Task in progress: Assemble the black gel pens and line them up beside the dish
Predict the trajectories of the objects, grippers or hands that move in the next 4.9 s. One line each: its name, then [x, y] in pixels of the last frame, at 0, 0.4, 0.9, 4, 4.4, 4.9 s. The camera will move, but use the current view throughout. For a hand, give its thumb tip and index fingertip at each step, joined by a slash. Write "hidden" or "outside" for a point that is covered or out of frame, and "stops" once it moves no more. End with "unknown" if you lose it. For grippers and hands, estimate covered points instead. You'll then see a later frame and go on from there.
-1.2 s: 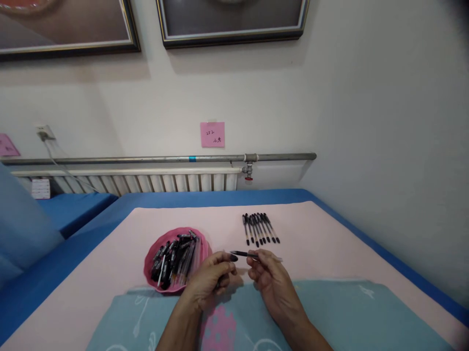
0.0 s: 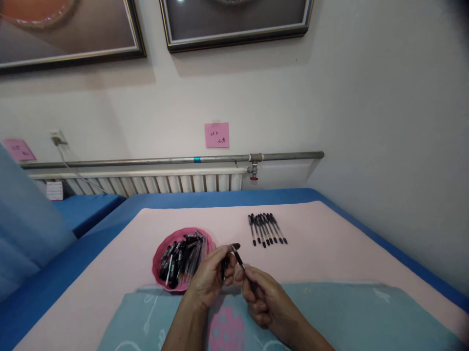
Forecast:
black gel pen with clear barrel: [245, 270] [246, 278] [244, 278] [277, 240] [284, 234] [277, 236]
left hand: [228, 244]/[236, 252] [237, 253]/[237, 261] [232, 248]/[229, 257] [210, 275]/[212, 271] [273, 249]/[267, 248] [261, 243]/[254, 250]
right hand: [244, 266]/[241, 276] [243, 269]/[241, 281] [241, 270]/[240, 280] [273, 233]/[273, 235] [284, 230]/[281, 231] [278, 232]/[275, 232]

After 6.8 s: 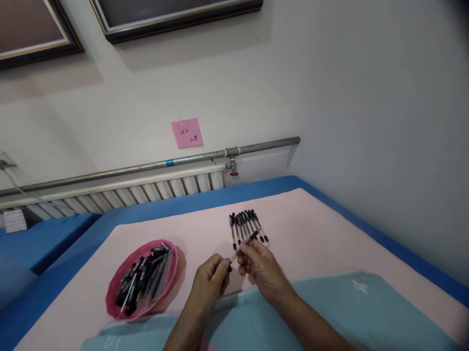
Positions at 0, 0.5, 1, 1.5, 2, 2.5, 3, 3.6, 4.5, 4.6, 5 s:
black gel pen with clear barrel: [243, 248] [235, 257] [228, 287] [226, 292] [224, 289] [225, 281] [233, 281] [226, 290] [231, 284] [231, 287] [231, 279]
black pen cap with clip: hidden [214, 278] [206, 280] [201, 276] [200, 276] [189, 273] hidden hidden hidden hidden [200, 277]
left hand: [232, 257]/[226, 273] [221, 253]/[220, 262] [216, 255]/[216, 268] [211, 251]/[214, 255] [209, 249]/[209, 256] [199, 244]/[194, 258] [214, 254]/[213, 259] [200, 244]/[194, 254] [209, 248]/[207, 257] [211, 250]/[208, 259] [211, 251]/[210, 254]
right hand: [240, 242]/[242, 250] [231, 249]/[236, 258] [221, 275]/[222, 287] [220, 285]/[222, 290] [221, 280]/[224, 288] [226, 289]/[234, 286] [228, 276]/[233, 283] [226, 288]/[230, 294] [228, 281]/[230, 291] [228, 281]/[229, 290] [227, 273]/[230, 282]

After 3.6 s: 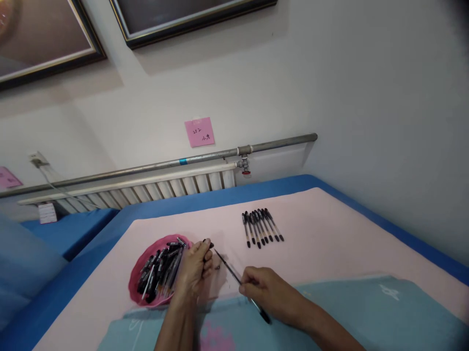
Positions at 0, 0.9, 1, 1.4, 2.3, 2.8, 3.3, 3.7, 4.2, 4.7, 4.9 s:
black gel pen with clear barrel: [243, 286] [248, 281] [249, 283] [248, 275] [246, 263] [247, 260] [240, 268] [240, 269] [241, 268] [243, 263] [242, 263]
black pen cap with clip: hidden hidden hidden [217, 271] [232, 257] [234, 251] [217, 244] [220, 246] [225, 248] stops
left hand: [216, 239]/[210, 249] [225, 244]/[223, 253] [227, 245]/[224, 255] [227, 247]/[225, 250] [232, 247]/[228, 237] [232, 249]/[231, 248] [213, 241]/[212, 241] [219, 241]/[217, 240] [224, 245]/[222, 245] [224, 242]/[226, 245] [222, 240]/[225, 245]
right hand: [243, 284]/[247, 290] [245, 278]/[248, 287] [245, 277]/[247, 286] [244, 269]/[247, 279] [236, 263]/[237, 265] [240, 254]/[244, 264] [235, 267]/[242, 282] [236, 267]/[244, 282] [235, 267]/[241, 280] [238, 260]/[243, 275] [237, 257]/[245, 273]

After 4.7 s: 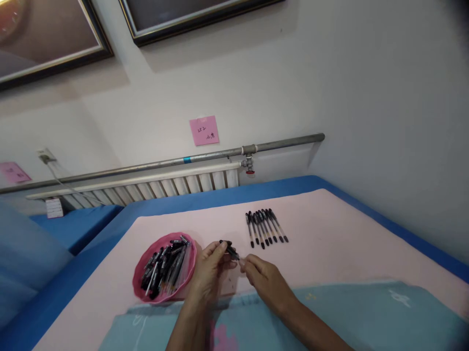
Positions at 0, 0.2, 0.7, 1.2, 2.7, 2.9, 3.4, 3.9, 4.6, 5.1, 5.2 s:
black gel pen with clear barrel: [247, 263] [246, 263] [244, 263] [240, 265] [252, 264] [254, 265] [256, 260] [251, 262] [257, 265] stops
black pen cap with clip: [230, 251] [229, 249] [227, 249] [223, 249] [221, 249] [213, 247] [216, 252] stops
small black pen piece: hidden hidden hidden hidden [235, 266] [238, 268] [246, 270] stops
left hand: [228, 242]/[230, 245] [227, 240]/[229, 245] [223, 238]/[227, 244] [219, 238]/[222, 243] [218, 237]/[221, 243] [211, 236]/[211, 240] [214, 239]/[214, 244] [220, 242]/[217, 245] [219, 245]/[216, 245] stops
right hand: [243, 260]/[248, 275] [241, 257]/[250, 273] [239, 258]/[249, 274] [237, 261]/[243, 276] [241, 268]/[245, 265] [245, 270]/[245, 269] [246, 256]/[252, 268] [251, 256]/[246, 268] [252, 250]/[247, 254] [254, 247]/[248, 249] [254, 247]/[248, 249]

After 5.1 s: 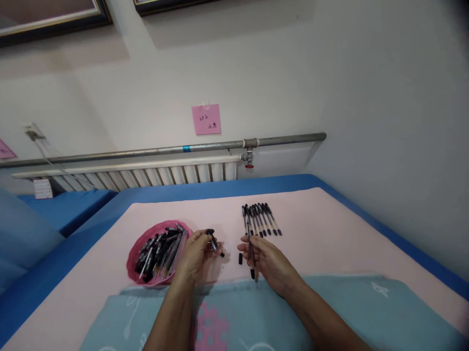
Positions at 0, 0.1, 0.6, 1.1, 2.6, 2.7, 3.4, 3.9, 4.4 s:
black gel pen with clear barrel: [251, 253] [251, 253] [255, 255] [255, 256] [242, 258] [243, 258] [245, 252] [245, 253] [239, 254]
black rubber grip sleeve: [222, 254] [221, 254] [220, 253] [222, 251] [231, 240] [232, 241] [234, 237] [235, 239] [230, 248]
left hand: [215, 235]/[212, 236] [214, 236]/[212, 236] [214, 239]/[210, 241] [223, 251]/[223, 250] [235, 241]/[227, 245] [238, 242]/[228, 245] [229, 238]/[224, 245] [215, 256]/[218, 255] [225, 242]/[221, 243]
right hand: [250, 237]/[244, 239] [250, 237]/[244, 239] [249, 238]/[246, 240] [250, 238]/[245, 240] [239, 251]/[234, 245] [240, 251]/[234, 238] [239, 239]/[234, 239] [241, 240]/[234, 241] [238, 251]/[232, 255]

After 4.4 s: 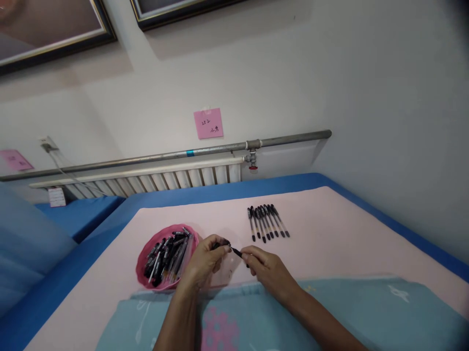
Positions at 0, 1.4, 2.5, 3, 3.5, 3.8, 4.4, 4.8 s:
black gel pen with clear barrel: [246, 257] [250, 255] [242, 255] [243, 256] [243, 257] [244, 253] [237, 262] [237, 257]
left hand: [231, 245]/[227, 246] [235, 241]/[229, 241] [230, 236]/[225, 247] [231, 236]/[226, 247] [232, 236]/[225, 249] [224, 232]/[224, 239] [214, 232]/[207, 224] [222, 232]/[213, 224]
right hand: [245, 254]/[239, 259] [245, 254]/[240, 255] [246, 260]/[244, 259] [245, 259]/[244, 265] [242, 261]/[244, 263] [244, 255]/[248, 264] [238, 265]/[243, 275] [240, 263]/[244, 272]

